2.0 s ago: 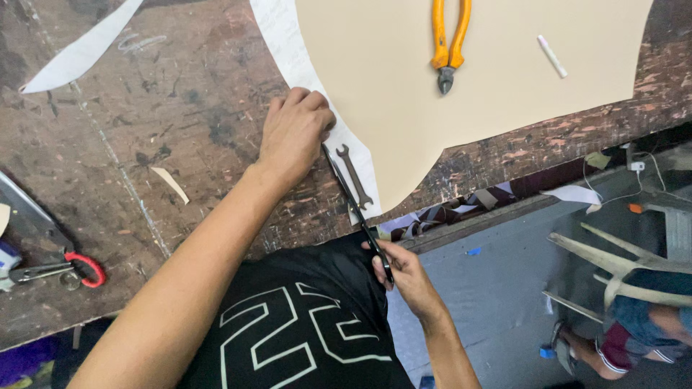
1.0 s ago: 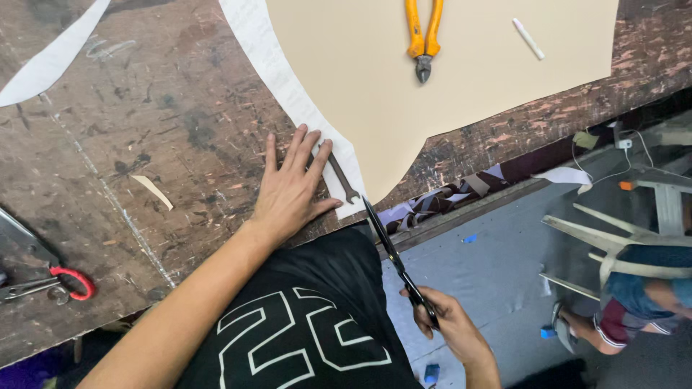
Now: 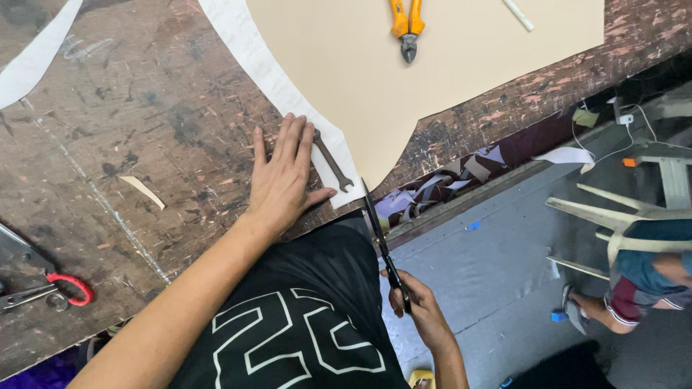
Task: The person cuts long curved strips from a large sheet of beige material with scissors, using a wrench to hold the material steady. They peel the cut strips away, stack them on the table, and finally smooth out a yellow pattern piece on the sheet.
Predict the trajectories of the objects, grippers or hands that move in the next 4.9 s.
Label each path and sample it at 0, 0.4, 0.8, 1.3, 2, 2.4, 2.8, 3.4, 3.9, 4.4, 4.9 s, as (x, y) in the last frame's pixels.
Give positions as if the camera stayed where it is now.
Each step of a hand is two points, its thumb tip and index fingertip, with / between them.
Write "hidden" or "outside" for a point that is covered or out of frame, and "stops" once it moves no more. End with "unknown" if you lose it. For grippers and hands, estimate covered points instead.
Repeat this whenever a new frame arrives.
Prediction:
black tailor's scissors: (384, 246) (383, 246) (384, 244) (382, 230) (376, 211) (377, 208) (391, 199) (401, 172) (391, 171) (402, 167) (399, 169)
left hand: (333, 194)/(306, 123) (332, 194)/(305, 123) (332, 194)/(306, 124) (333, 194)/(306, 125) (333, 195)/(308, 125) (334, 196)/(308, 126) (333, 197)/(308, 128) (333, 198)/(309, 128) (334, 199)/(311, 132) (314, 139)/(282, 74) (313, 140)/(281, 80)
right hand: (394, 293)/(382, 272) (394, 294)/(380, 270) (394, 288)/(385, 273) (393, 277)/(382, 258) (389, 259)/(377, 238) (390, 252)/(380, 236) (414, 239)/(399, 225) (439, 204)/(419, 193) (432, 204)/(416, 196) (423, 192)/(409, 182) (424, 201)/(409, 188)

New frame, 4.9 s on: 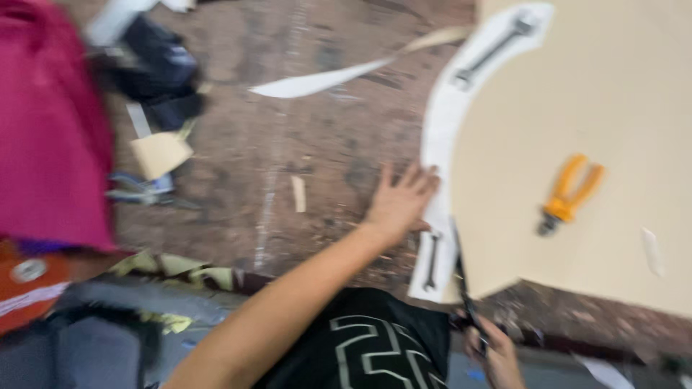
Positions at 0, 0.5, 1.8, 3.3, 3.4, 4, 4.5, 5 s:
black tailor's scissors: (466, 292) (455, 276) (447, 244) (438, 215) (438, 211) (426, 207) (430, 187) (426, 173)
left hand: (425, 232)/(434, 178) (424, 231)/(433, 178) (423, 234)/(429, 169) (429, 151)/(451, 77) (429, 151)/(452, 77) (429, 151)/(450, 80) (429, 149)/(451, 78) (433, 114)/(482, 36)
right hand: (472, 334)/(464, 312) (458, 318)/(448, 303) (443, 284)/(435, 270) (430, 255)/(423, 245) (429, 249)/(422, 237) (411, 241)/(405, 233) (415, 217)/(408, 212) (408, 199)/(401, 196)

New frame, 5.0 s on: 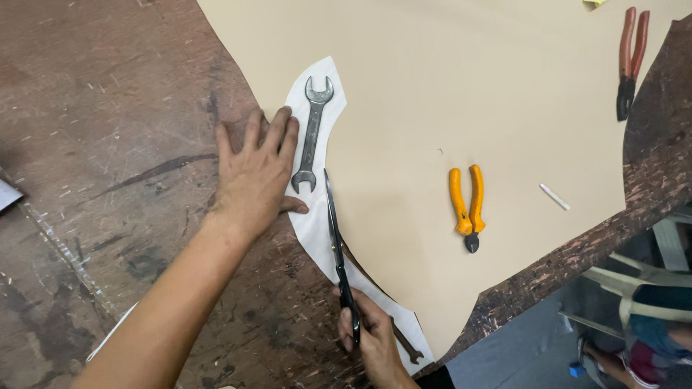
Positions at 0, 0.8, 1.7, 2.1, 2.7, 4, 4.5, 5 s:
black tailor's scissors: (339, 258) (329, 244) (311, 217) (304, 208) (297, 195) (349, 184) (362, 176) (359, 169)
right hand: (343, 307)/(335, 294) (326, 293)/(317, 277) (296, 262)/(289, 252) (289, 244)/(278, 236) (276, 234)/(269, 223) (370, 229)/(338, 228) (375, 222)/(360, 216) (372, 215)/(354, 210)

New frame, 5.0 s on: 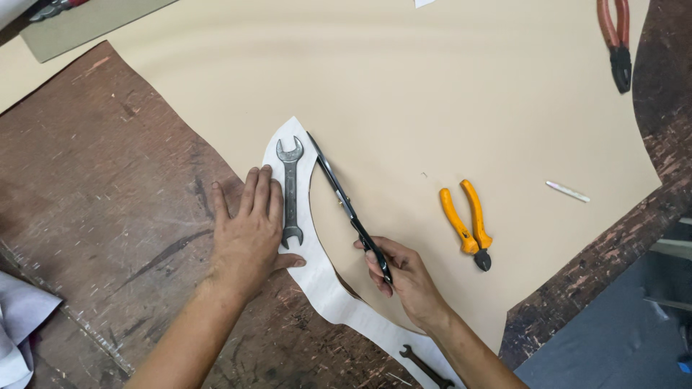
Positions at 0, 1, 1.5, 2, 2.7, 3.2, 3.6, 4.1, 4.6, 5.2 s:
black tailor's scissors: (349, 210) (353, 210) (366, 215) (353, 199) (344, 184) (372, 124) (361, 78) (359, 67) (353, 62) (342, 62)
left hand: (301, 272)/(272, 179) (303, 271)/(275, 178) (305, 271)/(276, 179) (304, 270)/(273, 179) (305, 272)/(275, 179) (299, 265)/(276, 183) (288, 250)/(276, 185) (303, 250)/(280, 189) (287, 271)/(284, 199) (294, 270)/(288, 231)
right hand: (369, 253)/(354, 250) (371, 247)/(358, 246) (391, 250)/(375, 253) (373, 234)/(360, 238) (364, 226)/(353, 222) (413, 133)/(402, 144) (412, 64)/(395, 73) (402, 34)/(387, 45) (391, 23)/(379, 32) (379, 23)/(366, 35)

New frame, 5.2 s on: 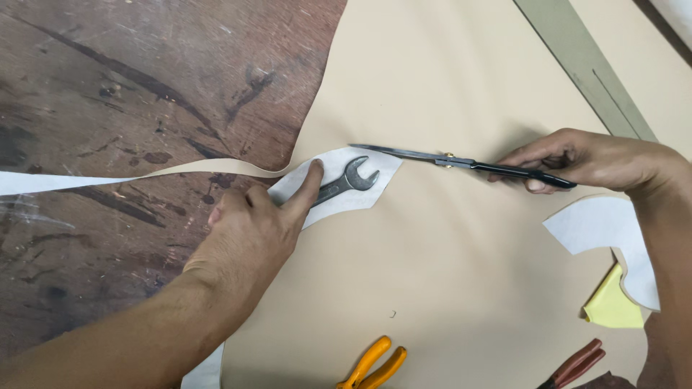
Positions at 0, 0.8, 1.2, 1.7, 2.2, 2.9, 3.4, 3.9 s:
black tailor's scissors: (460, 162) (456, 143) (457, 143) (464, 133) (471, 118) (464, 104) (464, 93) (498, 89)
left hand: (219, 247)/(260, 205) (237, 249)/(286, 190) (230, 261)/(294, 180) (221, 276)/(293, 187) (218, 286)/(295, 193) (217, 281)/(277, 197) (217, 289)/(295, 191) (231, 260)/(294, 183)
right hand: (517, 192)/(494, 176) (533, 164)/(506, 149) (529, 163)/(498, 148) (538, 152)/(514, 133) (551, 130)/(518, 115) (547, 111)/(516, 92) (547, 95)/(516, 73) (568, 123)/(539, 105)

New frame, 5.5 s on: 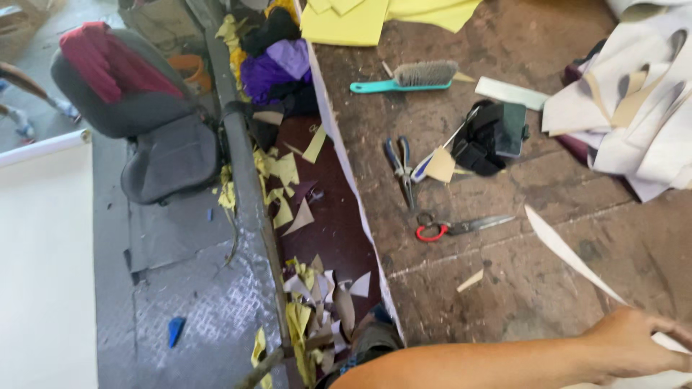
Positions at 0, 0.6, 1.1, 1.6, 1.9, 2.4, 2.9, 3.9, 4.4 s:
curved white pattern strip: (654, 380) (660, 260) (602, 273) (561, 283) (546, 296) (537, 274) (530, 274) (597, 269) (567, 272)
left hand: outside (675, 263)/outside unknown
right hand: (654, 324)/(673, 322) (574, 210)/(590, 207) (497, 215)/(510, 209) (487, 310)/(502, 304) (490, 348)/(507, 349) outside outside outside (455, 379)/(464, 372)

